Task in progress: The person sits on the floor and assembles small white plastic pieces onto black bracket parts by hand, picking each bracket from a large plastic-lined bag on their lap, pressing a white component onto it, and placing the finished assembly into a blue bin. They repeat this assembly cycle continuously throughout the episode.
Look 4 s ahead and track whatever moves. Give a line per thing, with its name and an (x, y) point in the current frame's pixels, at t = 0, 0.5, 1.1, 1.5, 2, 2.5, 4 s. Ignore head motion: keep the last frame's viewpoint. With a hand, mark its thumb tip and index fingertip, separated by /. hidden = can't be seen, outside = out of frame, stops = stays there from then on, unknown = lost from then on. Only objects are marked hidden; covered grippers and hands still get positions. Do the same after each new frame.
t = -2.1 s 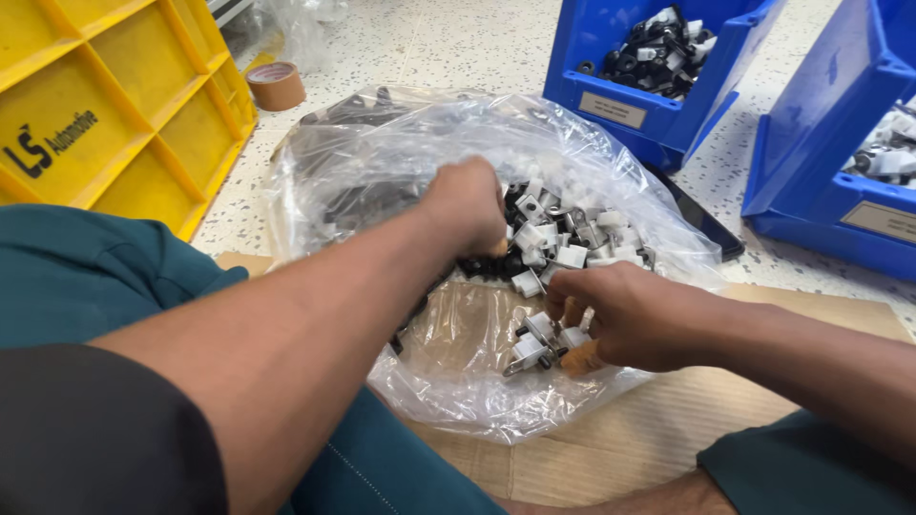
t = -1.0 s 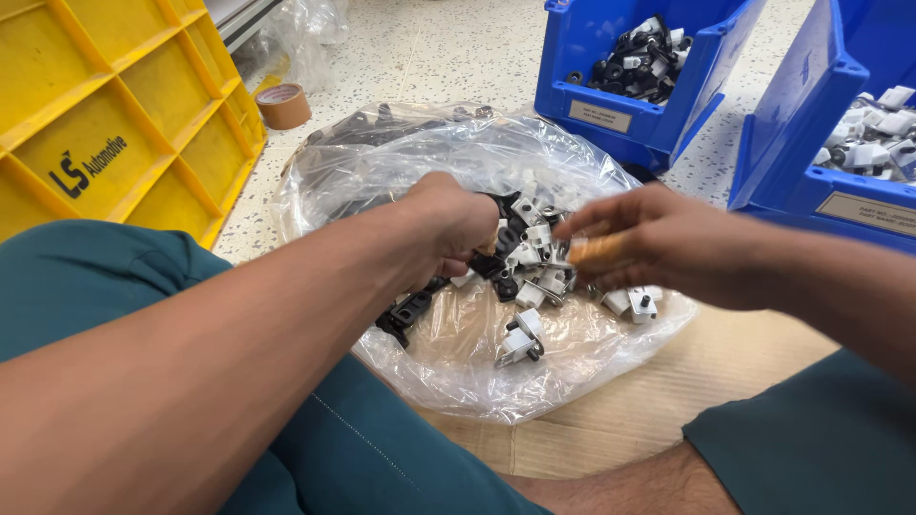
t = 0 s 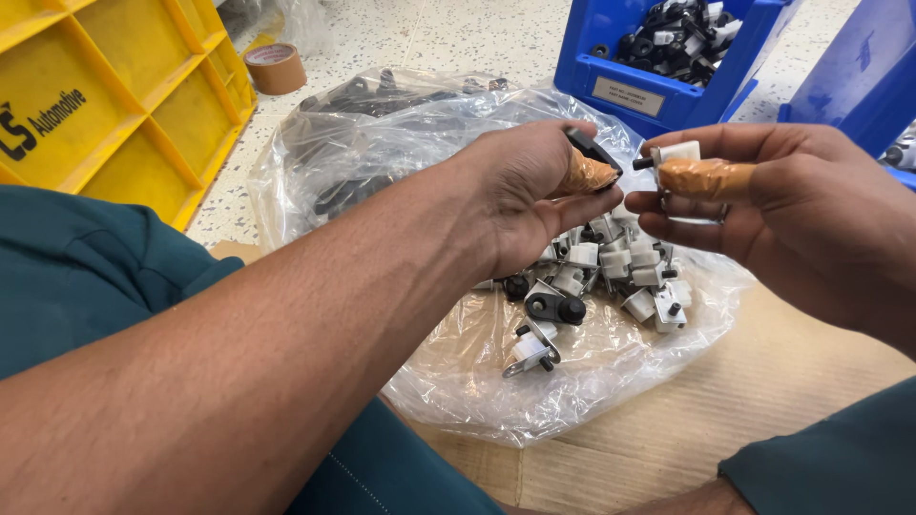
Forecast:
white plastic switch with metal plate: (676, 157) (667, 148) (680, 133) (678, 126) (691, 113) (686, 99) (694, 122)
black oval bracket cover: (593, 149) (610, 142) (636, 105) (639, 84) (658, 130) (662, 152) (675, 157)
left hand: (602, 160)/(605, 134) (612, 182)/(618, 152) (637, 153)/(642, 132) (619, 143)/(630, 119) (633, 88)/(625, 150) (624, 145)/(638, 122) (665, 85)/(689, 117)
right hand: (687, 167)/(651, 159) (682, 165)/(662, 151) (696, 157)/(670, 135) (709, 161)/(668, 131) (715, 141)/(684, 123) (707, 123)/(687, 99) (729, 77)/(675, 88)

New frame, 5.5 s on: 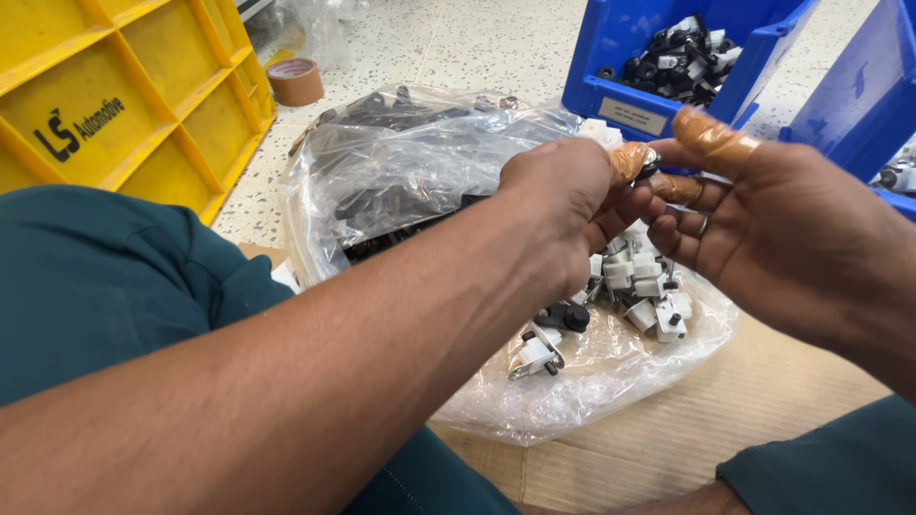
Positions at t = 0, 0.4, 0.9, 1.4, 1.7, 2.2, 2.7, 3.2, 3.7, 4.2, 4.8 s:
white plastic switch with metal plate: (601, 137) (650, 126) (681, 135) (650, 162) hidden hidden hidden hidden hidden hidden hidden
black oval bracket cover: (646, 167) (687, 177) (714, 180) hidden hidden hidden hidden hidden hidden hidden hidden
white plastic switch with metal plate: (547, 336) (547, 336) (547, 336) (547, 336) (547, 336) (547, 336) (542, 331) (619, 228) (674, 133) (682, 116) (692, 114)
black oval bracket cover: hidden hidden hidden hidden hidden hidden (574, 126) (570, 130) (629, 176) (648, 169) (625, 102)
left hand: (614, 166)/(637, 163) (657, 151)/(679, 166) (680, 148)/(702, 173) (662, 183)/(660, 197) (537, 150)/(547, 148) (560, 266)/(552, 236) (603, 75)/(603, 99) (579, 116)/(584, 135) (630, 160)/(638, 175) (640, 141)/(650, 168) (650, 139)/(664, 123)
right hand: (706, 126)/(657, 161) (710, 134)/(679, 143) (716, 111)/(679, 117) (690, 180)/(656, 190) (783, 26)/(742, 54) (602, 246)/(604, 246) (564, 355)/(518, 307) (649, 216)/(628, 177) (696, 165)/(697, 118) (699, 160)/(708, 96) (710, 136)/(726, 96)

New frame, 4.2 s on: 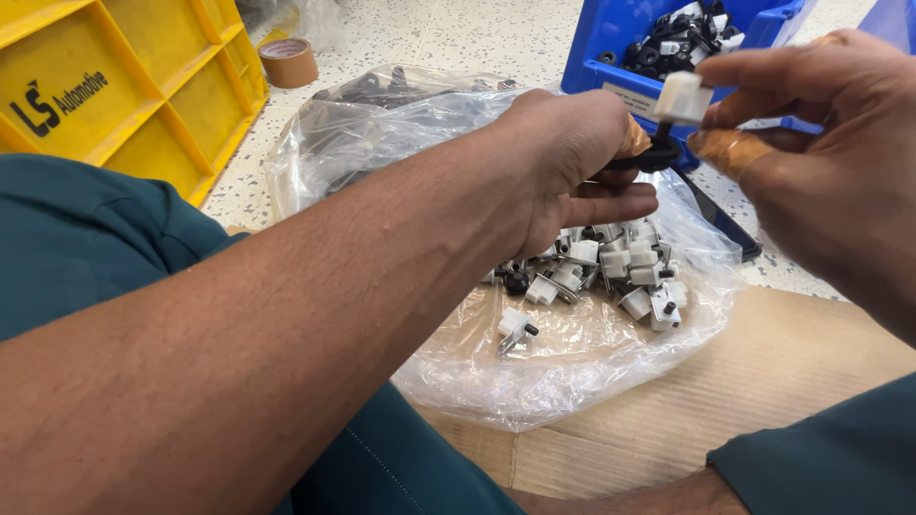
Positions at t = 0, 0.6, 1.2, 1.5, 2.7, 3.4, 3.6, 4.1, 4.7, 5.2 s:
white plastic switch with metal plate: (683, 99) (693, 97) (707, 112) (696, 153) (689, 137) (725, 120) (728, 129) (754, 163) (697, 129) (656, 104)
black oval bracket cover: (647, 156) (625, 86) (684, 73) (696, 115) (664, 162) (697, 152) (705, 161) (724, 192) (702, 177) (684, 165)
left hand: (639, 126)/(649, 155) (650, 124)/(664, 108) (659, 123)/(666, 94) (653, 134)/(680, 96) (655, 104)/(658, 143) (683, 96)/(696, 119) (695, 103)/(701, 122) (731, 136)/(724, 154) (690, 92)/(683, 128) (654, 129)/(677, 146)
right hand: (699, 147)/(709, 80) (710, 122)/(728, 80) (730, 130)/(687, 122) (726, 139)/(683, 147) (734, 128)/(700, 120) (743, 107)/(691, 95) (750, 66)/(684, 99) (732, 83)/(669, 95) (721, 113)/(689, 125) (709, 114)/(683, 125)

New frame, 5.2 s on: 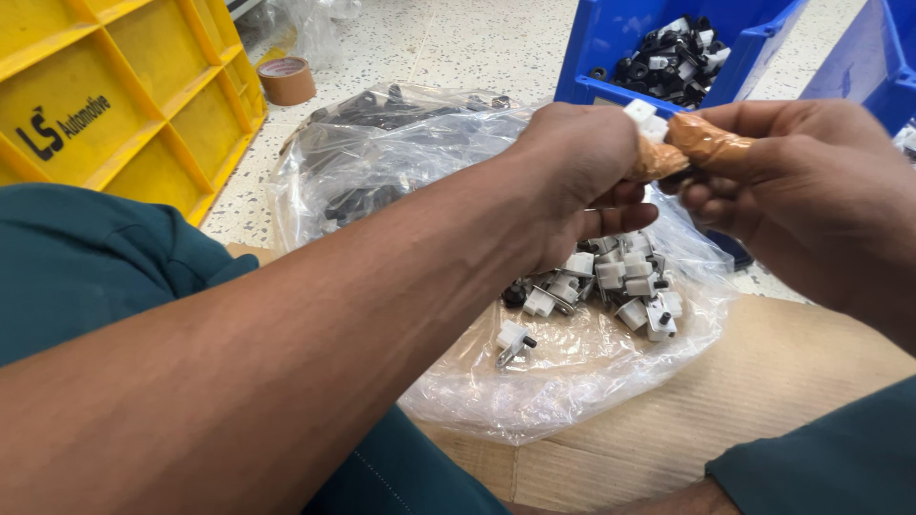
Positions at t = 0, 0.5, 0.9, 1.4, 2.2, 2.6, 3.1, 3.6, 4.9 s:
white plastic switch with metal plate: (646, 120) (669, 146) (668, 141) hidden hidden hidden hidden hidden hidden
black oval bracket cover: (676, 177) (707, 185) (702, 187) hidden hidden hidden hidden hidden hidden
white plastic switch with metal plate: hidden hidden hidden hidden hidden (595, 326) (700, 129) (678, 148) (684, 112)
black oval bracket cover: hidden hidden hidden hidden hidden hidden (636, 127) (631, 119) (657, 164)
left hand: (645, 143)/(668, 160) (691, 167)/(697, 182) (674, 185)/(686, 177) (553, 171)/(543, 175) (511, 299)/(520, 281) (559, 254)/(541, 242) (632, 124)/(639, 117) (624, 161)/(635, 150) (623, 145)/(649, 126)
right hand: (698, 128)/(673, 138) (703, 132)/(667, 128) (709, 132)/(667, 137) (755, 65)/(734, 70) (566, 355)/(546, 319) (585, 351)/(572, 327) (725, 133)/(696, 132) (690, 158)/(670, 143) (701, 148)/(682, 124)

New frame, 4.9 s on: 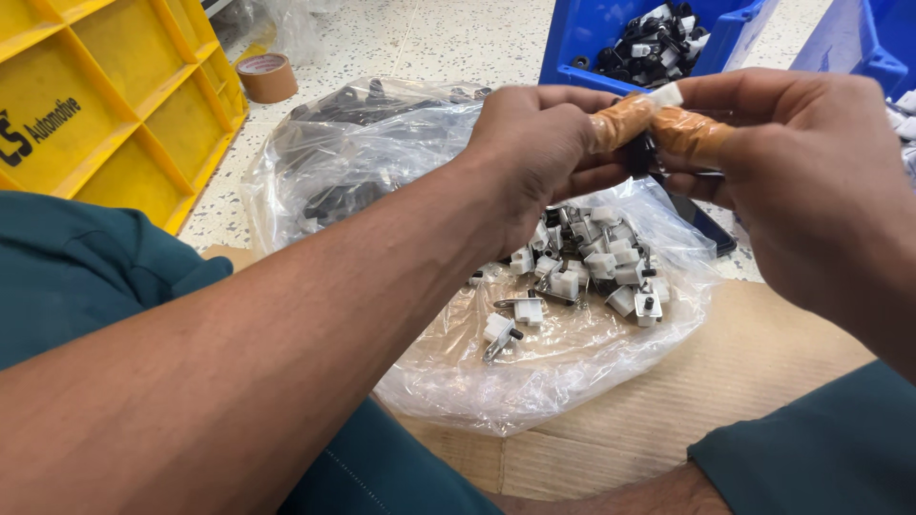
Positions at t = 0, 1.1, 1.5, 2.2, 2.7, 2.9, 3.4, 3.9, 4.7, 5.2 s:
white plastic switch with metal plate: (664, 99) (680, 140) (704, 147) (685, 179) (601, 114) (612, 113) (649, 122) (658, 115) (621, 122) (608, 92)
black oval bracket cover: (640, 152) (659, 170) (684, 179) (658, 208) (646, 148) (650, 163) (685, 176) (699, 169) (594, 135) (588, 101)
left hand: (606, 134)/(631, 114) (634, 127)/(652, 141) (678, 123)/(687, 146) (680, 153)/(671, 168) (628, 139)/(628, 142) (638, 138)/(654, 160) (659, 137)/(671, 156) (663, 148)/(669, 122) (653, 153)/(633, 120) (507, 163)/(507, 163)
right hand: (681, 135)/(663, 111) (699, 119)/(657, 118) (700, 95)/(657, 108) (664, 119)/(619, 141) (683, 109)/(643, 131) (666, 114)/(636, 133) (686, 115)/(654, 112) (703, 92)/(656, 103) (693, 131)/(652, 159) (704, 86)/(681, 87)

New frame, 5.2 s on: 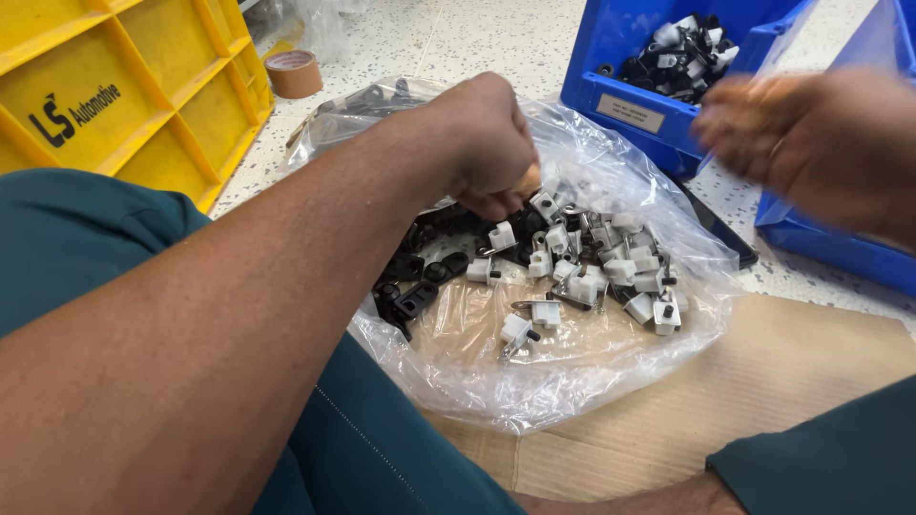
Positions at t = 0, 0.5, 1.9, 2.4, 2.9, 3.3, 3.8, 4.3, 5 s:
white plastic switch with metal plate: (634, 99) (623, 68) stops
black oval bracket cover: (613, 108) (608, 72) stops
white plastic switch with metal plate: (582, 289) (577, 292) (678, 157) (682, 139) (691, 152) (690, 118) (660, 109) (671, 140) (725, 150)
black oval bracket cover: hidden hidden (625, 128) (636, 113) (692, 113) (663, 165) (656, 150) (665, 173) (702, 179)
left hand: (528, 166)/(527, 167) (410, 235)/(415, 245) (612, 174)/(637, 150) (623, 146)/(629, 140) (650, 119)/(641, 96) (636, 140)/(647, 145) (632, 124)/(654, 114) (648, 125)/(667, 145) (700, 127)/(701, 147)
right hand: (731, 98)/(706, 98) (573, 311)/(561, 280) (691, 178)/(669, 162) (698, 155)/(678, 141) (724, 128)/(684, 123) (690, 135)/(682, 117) (707, 142)/(669, 141) (714, 113)/(675, 120) (724, 108)/(679, 101)

